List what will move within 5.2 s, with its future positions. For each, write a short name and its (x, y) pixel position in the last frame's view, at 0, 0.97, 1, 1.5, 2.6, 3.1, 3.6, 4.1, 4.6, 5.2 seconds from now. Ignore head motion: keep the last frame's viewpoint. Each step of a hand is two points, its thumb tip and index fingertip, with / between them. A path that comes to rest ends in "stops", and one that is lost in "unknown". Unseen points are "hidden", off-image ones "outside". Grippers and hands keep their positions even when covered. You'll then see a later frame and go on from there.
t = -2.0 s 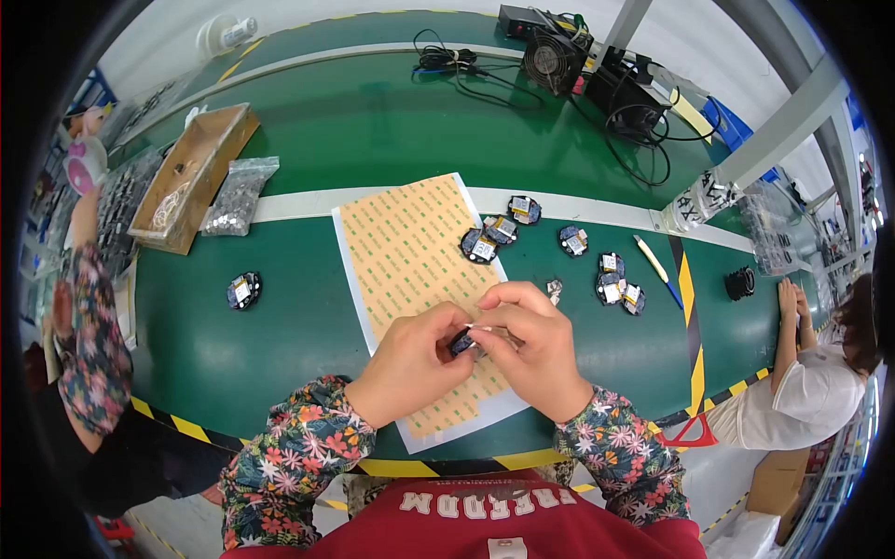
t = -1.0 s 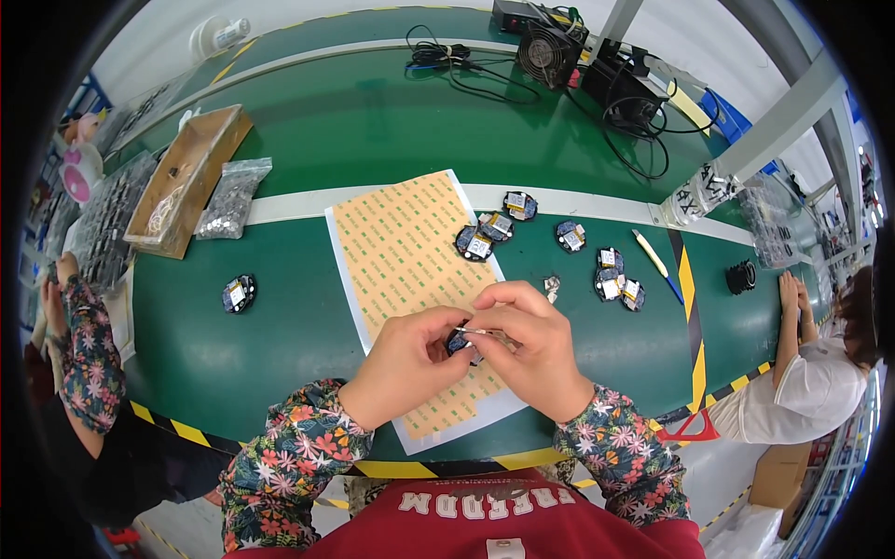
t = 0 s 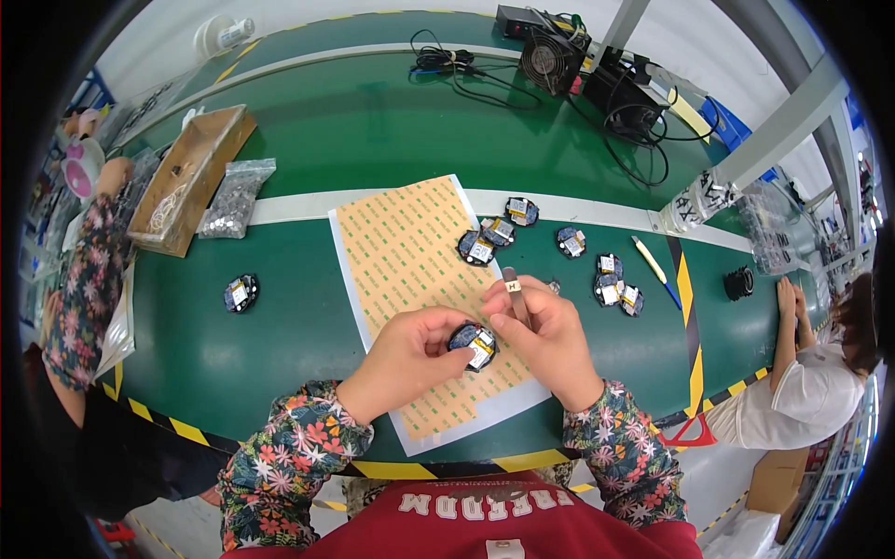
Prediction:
round circuit board with battery: (473, 347) (463, 333) (463, 333) (460, 332) (470, 333) (469, 337) (474, 354) (474, 362) (470, 354) (466, 345)
metal tweezers: (520, 305) (520, 321) (520, 320) (519, 311) (522, 316) (518, 315) (515, 317) (511, 316) (511, 329) (526, 300)
left hand: (477, 358)/(486, 334) (474, 350)/(480, 322) (473, 350)/(480, 321) (472, 348)/(477, 318) (471, 344)/(481, 319) (473, 346)/(482, 322) (478, 361)/(491, 338) (479, 368)/(489, 349) (469, 370)/(488, 340) (473, 354)/(478, 331)
right hand: (500, 319)/(498, 311) (502, 328)/(496, 322) (503, 329)/(496, 322) (499, 340)/(490, 327) (511, 336)/(504, 336) (508, 337)/(499, 330) (498, 343)/(492, 328) (495, 337)/(493, 334) (497, 345)/(500, 340) (512, 322)/(509, 321)

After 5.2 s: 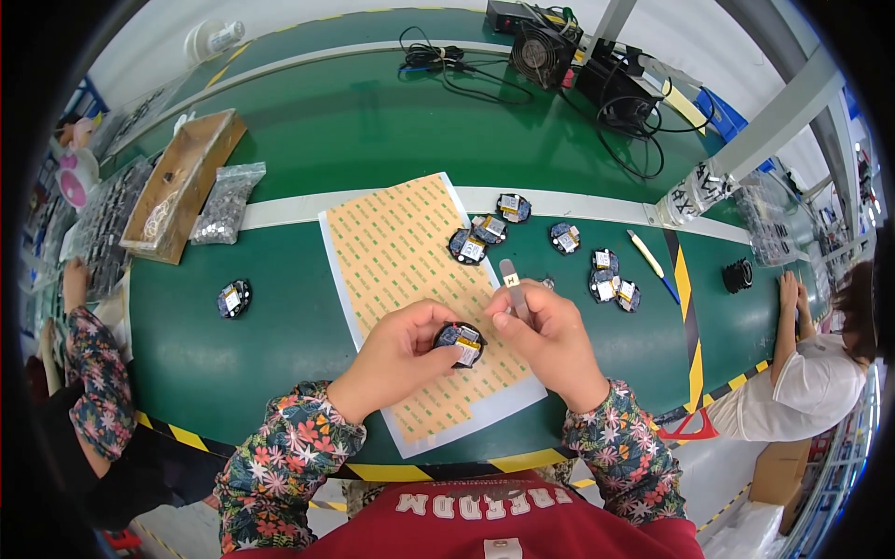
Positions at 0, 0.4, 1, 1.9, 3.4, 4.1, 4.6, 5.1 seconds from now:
metal tweezers: (519, 298) (506, 313) (503, 306) (510, 318) (500, 328) (489, 319) (486, 319) (498, 323)
left hand: (466, 354)/(470, 331) (465, 350)/(470, 326) (464, 339)/(469, 318) (457, 330)/(468, 313) (464, 338)/(477, 329) (464, 340)/(476, 337) (468, 361)/(477, 343) (459, 359)/(477, 336)
right hand: (504, 320)/(502, 319) (495, 333)/(493, 328) (491, 326)/(491, 329) (499, 328)/(504, 326) (483, 341)/(490, 327) (487, 338)/(485, 326) (486, 338)/(488, 327) (493, 336)/(485, 326)

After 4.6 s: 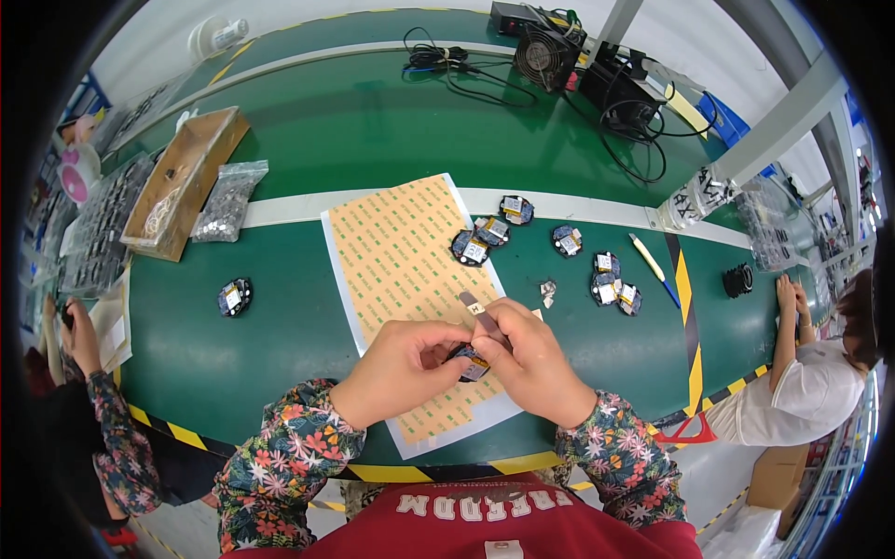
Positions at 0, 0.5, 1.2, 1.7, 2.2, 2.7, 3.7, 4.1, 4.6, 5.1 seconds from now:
metal tweezers: (488, 321) (500, 326) (500, 333) (498, 334) (469, 356) (494, 342) (462, 361) (499, 341) (496, 345) (483, 342)
right hand: (488, 341)/(490, 329) (495, 338)/(487, 329) (492, 343)/(492, 335) (491, 344)/(493, 332) (496, 358)/(493, 351) (504, 344)/(503, 336) (498, 362)/(489, 348) (502, 345)/(501, 330) (495, 350)/(500, 340) (491, 355)/(494, 338)

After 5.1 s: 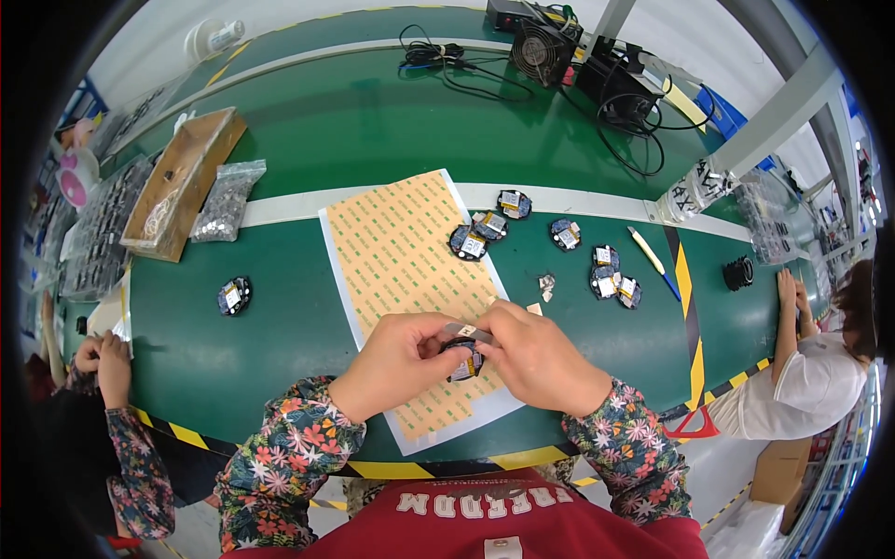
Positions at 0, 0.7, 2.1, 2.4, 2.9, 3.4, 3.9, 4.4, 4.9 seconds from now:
metal tweezers: (482, 337) (504, 316) (506, 320) (501, 320) (503, 320) (500, 322) (497, 320) (505, 312) (504, 316)
right hand: (491, 350)/(493, 333) (501, 334)/(507, 324) (493, 346)/(498, 335) (494, 345)/(498, 335) (496, 346)/(498, 334) (495, 343)/(497, 333) (493, 340)/(499, 330) (496, 337)/(500, 332) (494, 344)/(500, 336)

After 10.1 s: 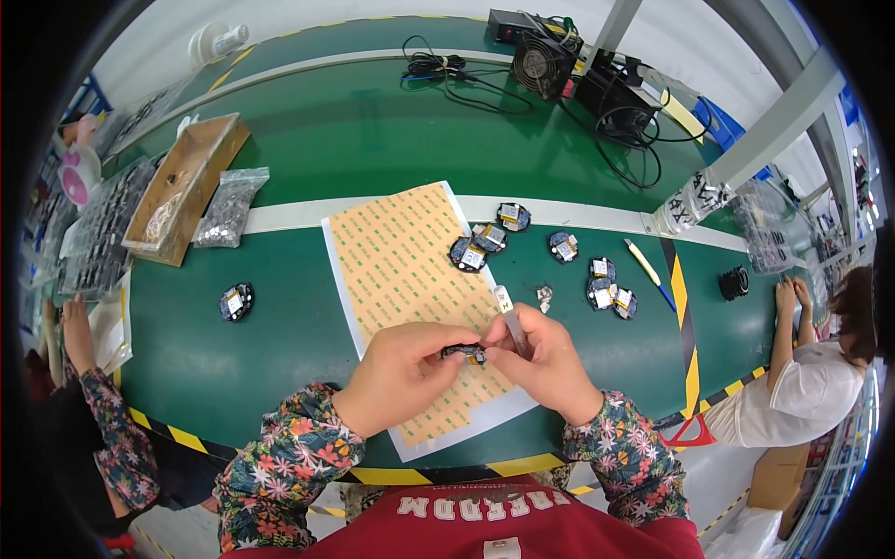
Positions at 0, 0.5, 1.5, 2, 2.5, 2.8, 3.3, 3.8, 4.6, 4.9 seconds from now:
round circuit board with battery: (464, 354) (480, 350) (438, 325) (450, 336) (457, 352) (458, 358) (459, 358) (458, 355) (454, 350) (448, 338)
metal tweezers: (513, 323) (521, 325) (558, 306) (500, 317) (504, 314) (505, 314) (500, 319) (503, 319) (500, 328) (508, 316)
left hand: (461, 362)/(475, 343) (465, 359)/(481, 345) (448, 326)/(453, 311) (456, 336)/(454, 322) (466, 362)/(469, 341) (467, 368)/(471, 345) (468, 368)/(473, 345) (472, 366)/(467, 349) (470, 355)/(458, 345) (461, 340)/(451, 324)
right hand: (495, 356)/(500, 344) (498, 357)/(504, 339) (543, 308)/(539, 307) (487, 353)/(483, 344) (488, 351)/(490, 348) (489, 351)/(493, 350) (490, 355)/(494, 352) (491, 353)/(492, 348) (490, 341)/(501, 343) (499, 341)/(502, 339)

